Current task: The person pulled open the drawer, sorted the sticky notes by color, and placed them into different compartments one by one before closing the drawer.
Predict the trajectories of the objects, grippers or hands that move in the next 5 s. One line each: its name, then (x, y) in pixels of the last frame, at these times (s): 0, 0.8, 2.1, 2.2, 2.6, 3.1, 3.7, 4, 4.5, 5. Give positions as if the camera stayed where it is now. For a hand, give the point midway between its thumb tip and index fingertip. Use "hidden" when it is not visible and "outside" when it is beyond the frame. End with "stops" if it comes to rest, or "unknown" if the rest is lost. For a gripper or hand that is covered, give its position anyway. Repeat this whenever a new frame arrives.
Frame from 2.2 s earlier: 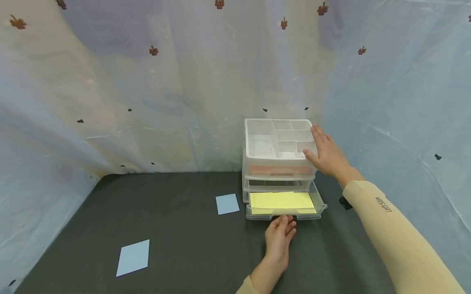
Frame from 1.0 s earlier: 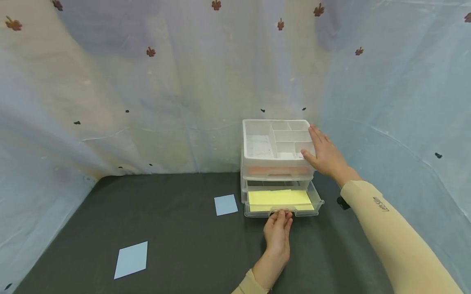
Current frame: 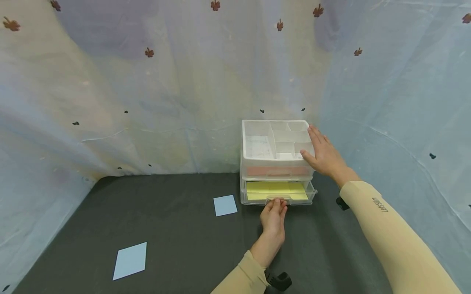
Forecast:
left hand: (278, 198) (276, 192) (275, 187) (275, 187) (274, 187) (273, 198) (271, 201) (271, 200) stops

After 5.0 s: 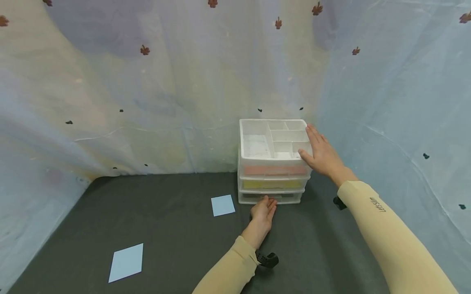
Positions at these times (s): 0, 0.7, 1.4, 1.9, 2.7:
clear plastic drawer with dividers: (272, 198) (272, 201) (274, 208) (276, 213) (277, 217)
left hand: (266, 197) (267, 202) (269, 210) (271, 218) (272, 227)

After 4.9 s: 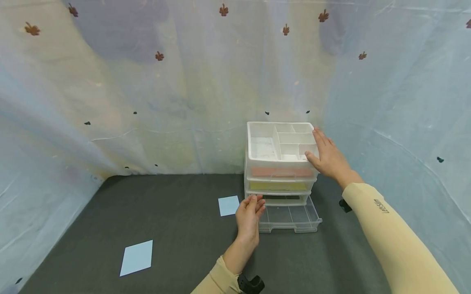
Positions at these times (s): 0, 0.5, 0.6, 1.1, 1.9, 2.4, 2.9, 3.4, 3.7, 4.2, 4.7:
blue sticky note: (229, 206) (229, 206) (229, 206) (229, 206) (229, 206) (232, 204) (232, 203) (234, 203) (234, 203) (235, 201) (241, 194)
left hand: (253, 196) (232, 183) (229, 182) (222, 183) (222, 201) (224, 205) (224, 205) (224, 198) (223, 197) (222, 195) (224, 189)

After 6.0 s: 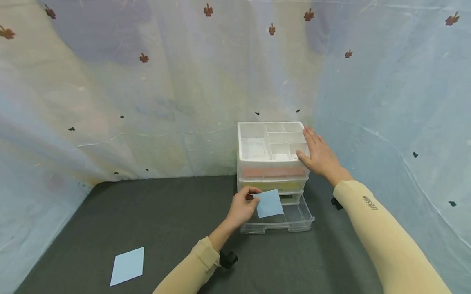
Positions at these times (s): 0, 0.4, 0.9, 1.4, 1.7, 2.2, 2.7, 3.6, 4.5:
blue sticky note: (269, 203) (281, 207) (289, 210) (293, 211) (294, 213) (294, 214) (293, 214) stops
left hand: (258, 196) (270, 200) (280, 203) (285, 204) (286, 206) (287, 207) (285, 210) (283, 214) (277, 205)

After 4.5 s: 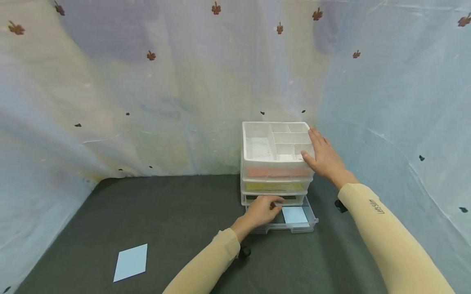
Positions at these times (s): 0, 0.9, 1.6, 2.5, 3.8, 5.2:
left hand: (281, 205) (249, 198) (212, 200) (156, 222) (128, 250) (129, 256)

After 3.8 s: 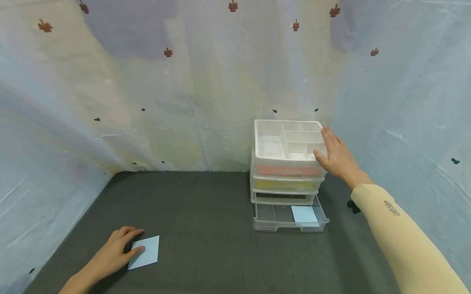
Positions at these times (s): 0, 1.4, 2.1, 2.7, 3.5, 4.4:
blue sticky note: (144, 252) (144, 253) (143, 253) (151, 249) (186, 227) (227, 208)
left hand: (141, 241) (142, 247) (139, 244) (147, 237) (180, 217) (220, 199)

